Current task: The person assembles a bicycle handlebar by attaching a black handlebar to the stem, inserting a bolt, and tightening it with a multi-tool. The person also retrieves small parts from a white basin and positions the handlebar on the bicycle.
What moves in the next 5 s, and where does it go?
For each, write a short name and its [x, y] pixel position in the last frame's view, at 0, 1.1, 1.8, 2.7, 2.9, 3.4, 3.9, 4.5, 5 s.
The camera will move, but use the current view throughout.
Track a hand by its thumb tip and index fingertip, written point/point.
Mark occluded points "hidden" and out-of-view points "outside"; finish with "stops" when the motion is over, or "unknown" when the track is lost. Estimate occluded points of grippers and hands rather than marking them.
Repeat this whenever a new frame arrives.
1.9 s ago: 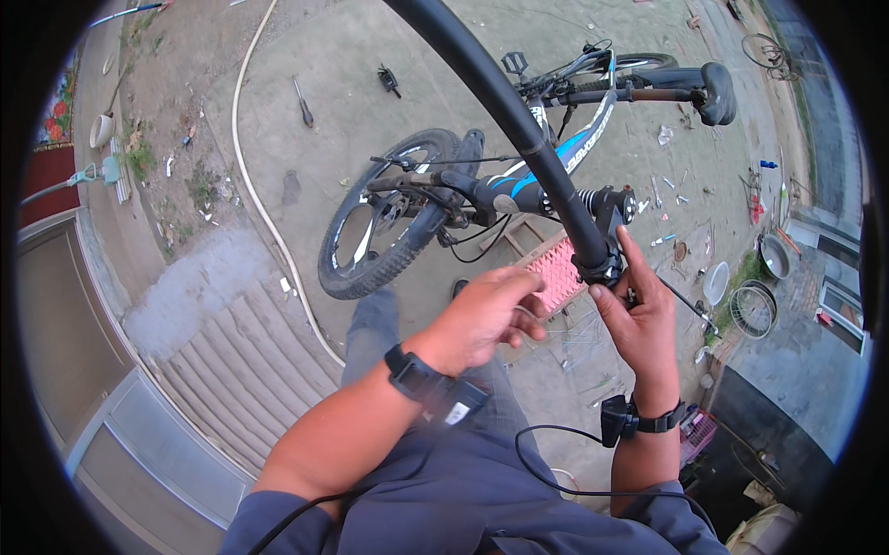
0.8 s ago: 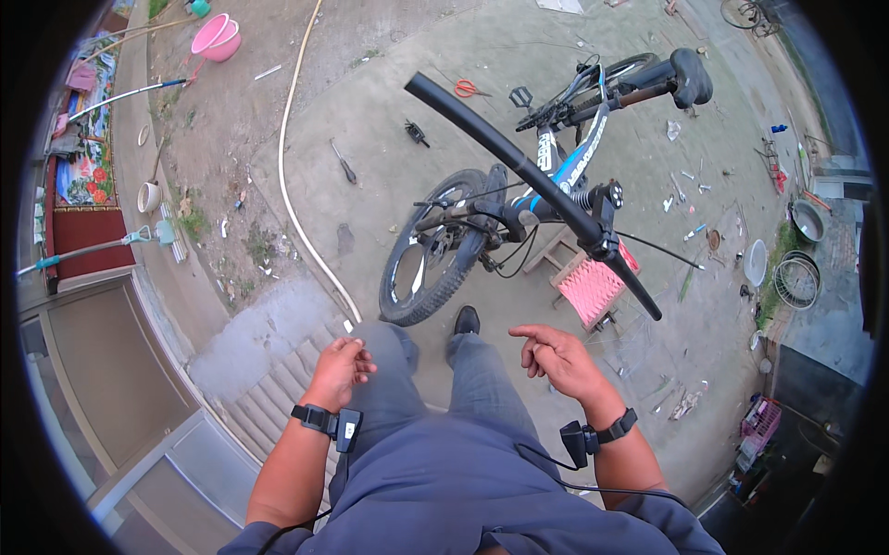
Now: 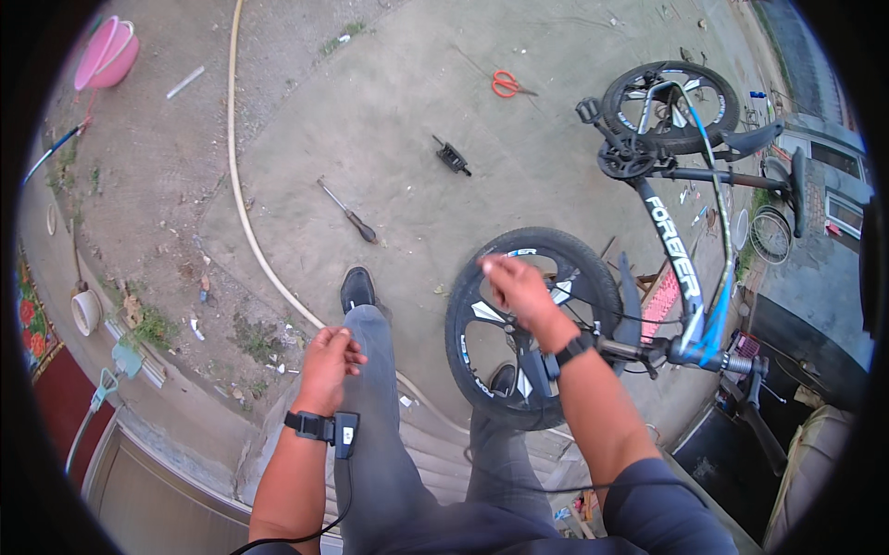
black folding multi-tool: [451, 157] [451, 156] [506, 434] [661, 527] [651, 521] [672, 484] [682, 453] [647, 388] [657, 384]
left hand: [343, 331]/[347, 334] [288, 355]/[291, 359] [498, 458]/[484, 380] [662, 536]/[658, 505] [660, 523]/[649, 496] [685, 483]/[670, 456] [695, 443]/[676, 426] [638, 306]/[622, 290] [633, 282]/[611, 280]
right hand: [487, 266]/[479, 267] [449, 157]/[454, 169] [552, 448]/[530, 471] [655, 537]/[639, 534] [650, 527]/[636, 515] [671, 487]/[660, 480] [686, 451]/[678, 447] [648, 386]/[641, 385] [657, 384]/[649, 381]

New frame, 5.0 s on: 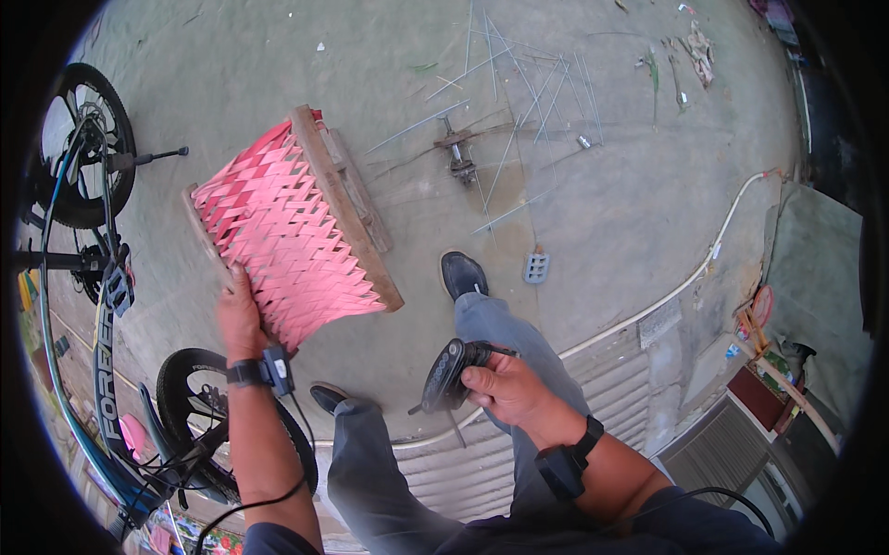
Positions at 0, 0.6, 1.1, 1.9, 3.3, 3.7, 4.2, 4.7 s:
black folding multi-tool: [451, 375] [466, 356] [446, 364] [316, 393] [348, 508] [336, 521] [342, 519] [350, 526]
wooden stool with pink woven seat: [292, 233] [393, 401] [435, 425] [442, 423] [409, 469] stops
left hand: [238, 266]/[249, 280] [360, 414]/[347, 416] [420, 439]/[397, 432] [441, 433]/[427, 419] [365, 519]/[325, 505] [352, 526]/[313, 512] [357, 525]/[316, 508] [364, 531]/[318, 514]
right hand: [465, 367]/[450, 360] [491, 351]/[472, 342] [464, 362]/[447, 349] [312, 392]/[305, 377] [313, 503]/[343, 496] [314, 527]/[339, 515] [324, 526]/[342, 515] [331, 542]/[338, 516]

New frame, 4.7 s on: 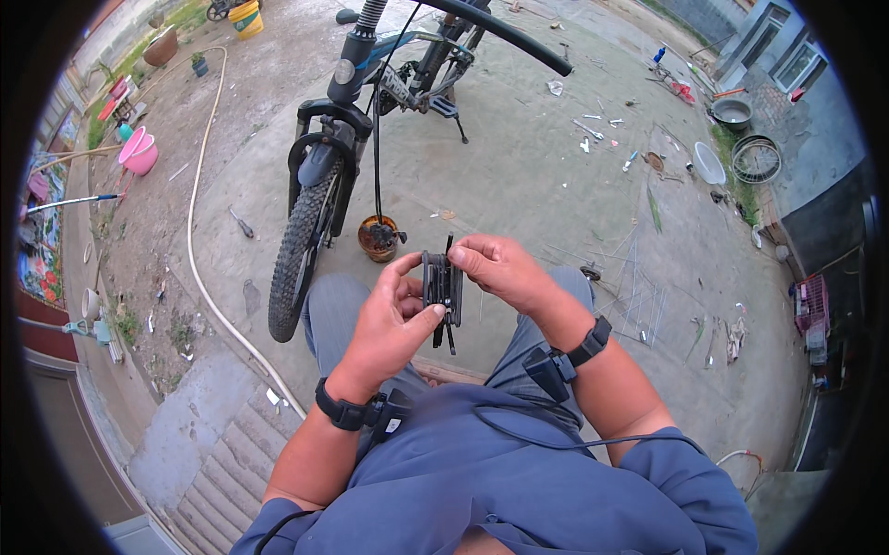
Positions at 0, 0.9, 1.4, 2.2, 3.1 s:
black folding multi-tool: [442, 287] [451, 301] [445, 308] [418, 316] [387, 287]
left hand: [440, 308]/[420, 259] [457, 331]/[429, 261] [449, 333]/[425, 271] [409, 305]/[407, 282] [361, 272]/[385, 274]
right hand: [450, 250]/[452, 269] [448, 245]/[442, 287] [440, 265]/[438, 282] [408, 280]/[433, 293] [381, 285]/[382, 250]

